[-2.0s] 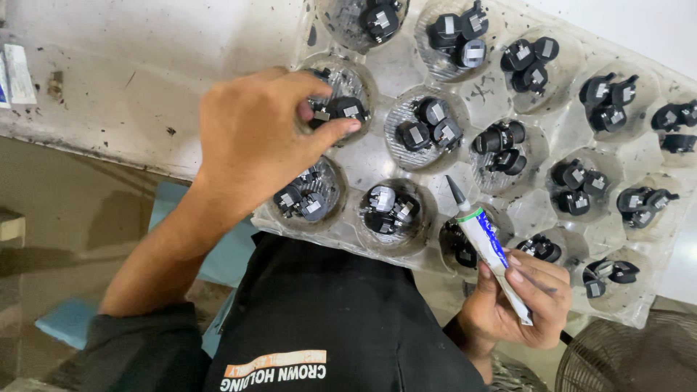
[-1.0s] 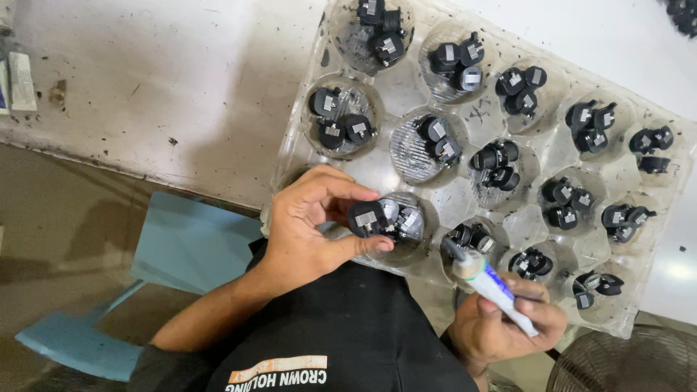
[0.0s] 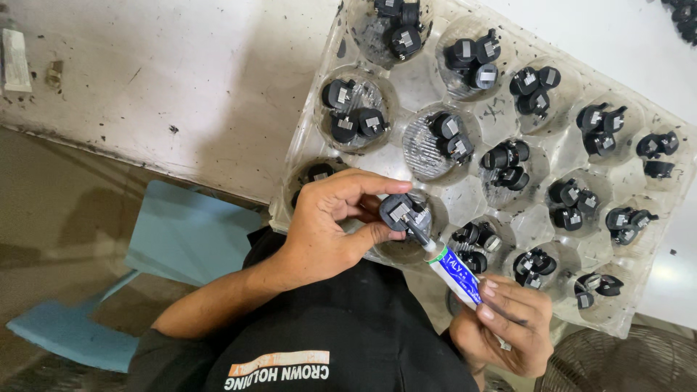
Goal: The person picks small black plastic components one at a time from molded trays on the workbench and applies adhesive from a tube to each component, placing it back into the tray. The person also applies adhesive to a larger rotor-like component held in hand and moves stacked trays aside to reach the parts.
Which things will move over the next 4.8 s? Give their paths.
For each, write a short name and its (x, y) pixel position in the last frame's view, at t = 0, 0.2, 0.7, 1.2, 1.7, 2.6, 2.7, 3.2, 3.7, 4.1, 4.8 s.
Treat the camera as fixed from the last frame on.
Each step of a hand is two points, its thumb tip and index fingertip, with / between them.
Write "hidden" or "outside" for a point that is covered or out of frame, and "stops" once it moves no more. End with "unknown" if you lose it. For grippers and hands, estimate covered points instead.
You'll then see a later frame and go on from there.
white and blue adhesive tube: (458, 277) (457, 276) (455, 274) (473, 280) (462, 278) (527, 299) (538, 297) (610, 314) (618, 308) (612, 287) (492, 270)
small round black component: (397, 211) (396, 209) (395, 206) (405, 224) (407, 229) (416, 193) (433, 163) (437, 165) stops
small round black component: (445, 125) (445, 125) (445, 125) (445, 125) (445, 125) (445, 125) (445, 125) (452, 126) (461, 127) (469, 128) (415, 198)
left hand: (393, 228)/(408, 190) (394, 227)/(405, 187) (391, 226)/(400, 183) (400, 248)/(411, 204) (394, 247)/(412, 212) (412, 219)/(422, 175) (428, 185)/(439, 149) (427, 153)/(453, 161) (441, 129)/(457, 127) (486, 148)/(503, 116) (430, 206)/(442, 175)
right hand: (466, 289)/(499, 303) (451, 309)/(486, 302) (445, 316)/(481, 304) (476, 282)/(507, 309) (468, 276)/(494, 305) (533, 292)/(563, 329) (540, 302)/(575, 336) (612, 327)/(635, 358) (624, 319)/(642, 347) (611, 313)/(636, 317) (497, 271)/(530, 299)

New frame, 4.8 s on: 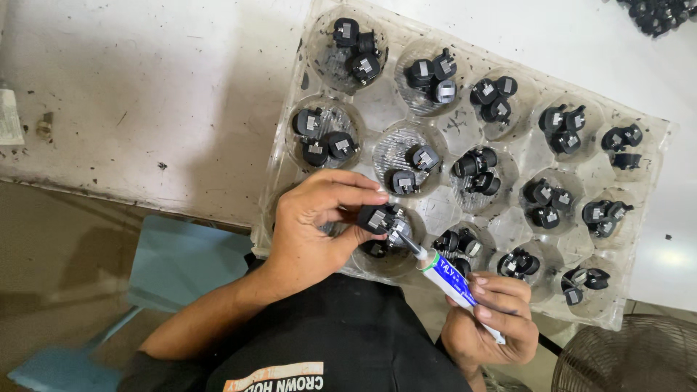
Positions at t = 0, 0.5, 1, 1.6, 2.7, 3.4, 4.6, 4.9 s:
white and blue adhesive tube: (450, 281) (435, 269) (436, 273) (438, 273) (436, 272) (525, 288) (558, 288) (513, 283)
small round black component: (376, 218) (379, 216) (380, 218) (377, 216) (382, 231) (404, 143) (395, 144) (393, 144)
small round black component: (424, 158) (424, 158) (424, 158) (424, 158) (424, 158) (424, 158) (456, 164) (390, 234)
left hand: (377, 228)/(380, 200) (375, 230)/(385, 193) (378, 234)/(388, 197) (378, 237)/(384, 195) (369, 243)/(389, 217) (392, 160)/(407, 133) (464, 186)/(486, 166) (432, 264)/(437, 230)
right hand: (455, 281)/(484, 306) (439, 277)/(460, 293) (447, 281)/(462, 297) (443, 282)/(470, 299) (447, 282)/(470, 302) (528, 298)/(561, 326) (561, 307)/(585, 318) (513, 311)/(543, 304)

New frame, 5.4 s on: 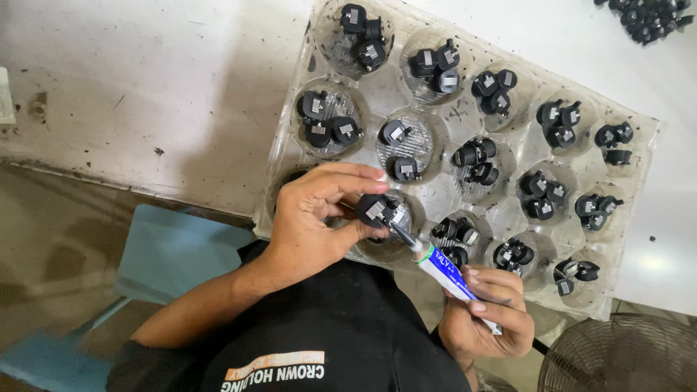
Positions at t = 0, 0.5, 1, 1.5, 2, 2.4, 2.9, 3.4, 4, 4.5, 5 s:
white and blue adhesive tube: (446, 273) (432, 269) (430, 270) (427, 269) (437, 274) (433, 268) (436, 265) (559, 293) (634, 308) (657, 300) (651, 299)
small round black component: (375, 209) (373, 211) (373, 211) (371, 207) (384, 230) (383, 227) (380, 221) (419, 164) (436, 142) stops
left hand: (378, 226)/(383, 189) (372, 227)/(378, 190) (372, 229)/(380, 188) (368, 226)/(373, 184) (377, 247)/(388, 209) (370, 237)/(386, 212) (366, 230)/(387, 208) (424, 187)/(439, 152) (458, 148)/(453, 113) (357, 33)/(374, 14) unknown
right hand: (450, 276)/(479, 300) (437, 275)/(459, 297) (418, 302)/(451, 298) (423, 291)/(451, 294) (437, 280)/(468, 303) (439, 275)/(463, 296) (442, 273)/(468, 294) (561, 301)/(590, 333) (634, 317)/(668, 344) (656, 308)/(692, 332) (662, 317)/(686, 325)

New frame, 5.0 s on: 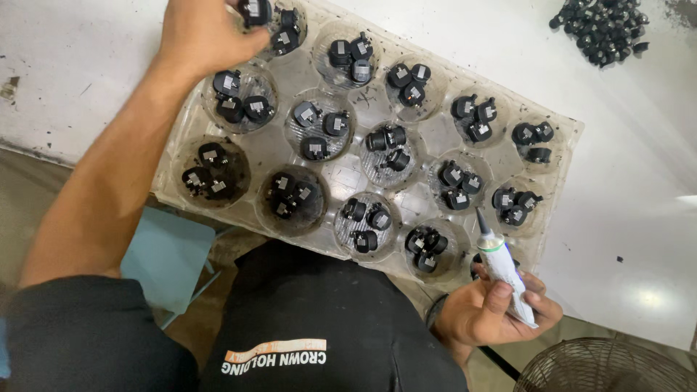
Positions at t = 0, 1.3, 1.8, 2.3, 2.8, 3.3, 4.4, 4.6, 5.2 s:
white and blue adhesive tube: (502, 268) (411, 261) (405, 250) (402, 245) (403, 243) (409, 247) (448, 254) (443, 257) (403, 238)
small round black component: hidden (343, 184) (340, 182) (339, 182) (341, 183) (353, 201) (324, 160) (280, 50) hidden
right hand: (507, 284)/(533, 294) (406, 266)/(436, 282) (404, 263)/(426, 268) (399, 258)/(424, 265) (404, 251)/(429, 265) (406, 253)/(436, 268) (444, 260)/(477, 282) (439, 264)/(473, 285) (399, 247)/(429, 265)

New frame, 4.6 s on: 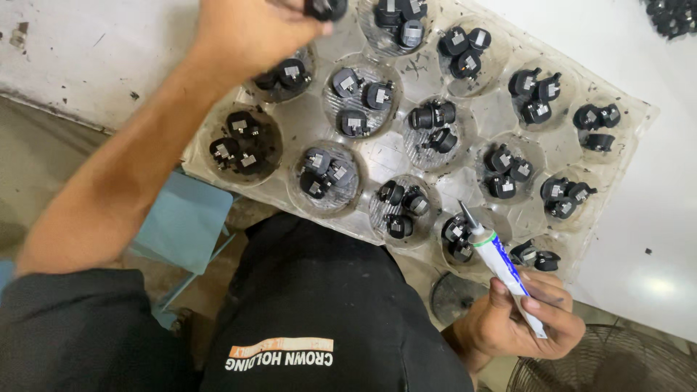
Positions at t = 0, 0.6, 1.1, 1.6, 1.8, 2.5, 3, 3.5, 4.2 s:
white and blue adhesive tube: (502, 266) (459, 242) (419, 230) (407, 210) (369, 193) (323, 188) (360, 195) (360, 194) (369, 191)
small round black component: (326, 7) hidden hidden outside stops
small round black component: hidden outside outside (212, 6) (206, 79) (213, 104) outside outside outside
right hand: (498, 274)/(536, 302) (455, 252)/(488, 276) (414, 241)/(444, 263) (404, 223)/(427, 245) (354, 210)/(392, 230) (319, 188)/(342, 221) (352, 205)/(376, 242) (354, 200)/(379, 234) (361, 202)/(388, 231)

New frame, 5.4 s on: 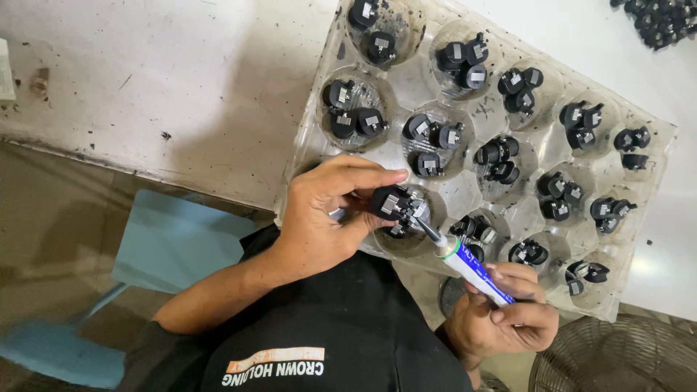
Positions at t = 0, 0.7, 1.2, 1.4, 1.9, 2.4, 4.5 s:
white and blue adhesive tube: (469, 269) (474, 280) (475, 272) (473, 272) (475, 272) (476, 273) (528, 270)
small round black component: (390, 203) (418, 217) (420, 207) (416, 207) (417, 214) (422, 228) hidden
left hand: (390, 214)/(400, 180) (409, 231)/(427, 195) (411, 222)/(430, 186) (408, 224)/(425, 187) (419, 236)/(429, 197) (413, 241)/(429, 209) (464, 54)/(451, 18)
right hand: (475, 275)/(504, 309) (477, 288)/(496, 325) (479, 281)/(502, 321) (481, 277)/(503, 319) (479, 273)/(506, 314) (485, 280)/(503, 320) (529, 277)/(548, 316)

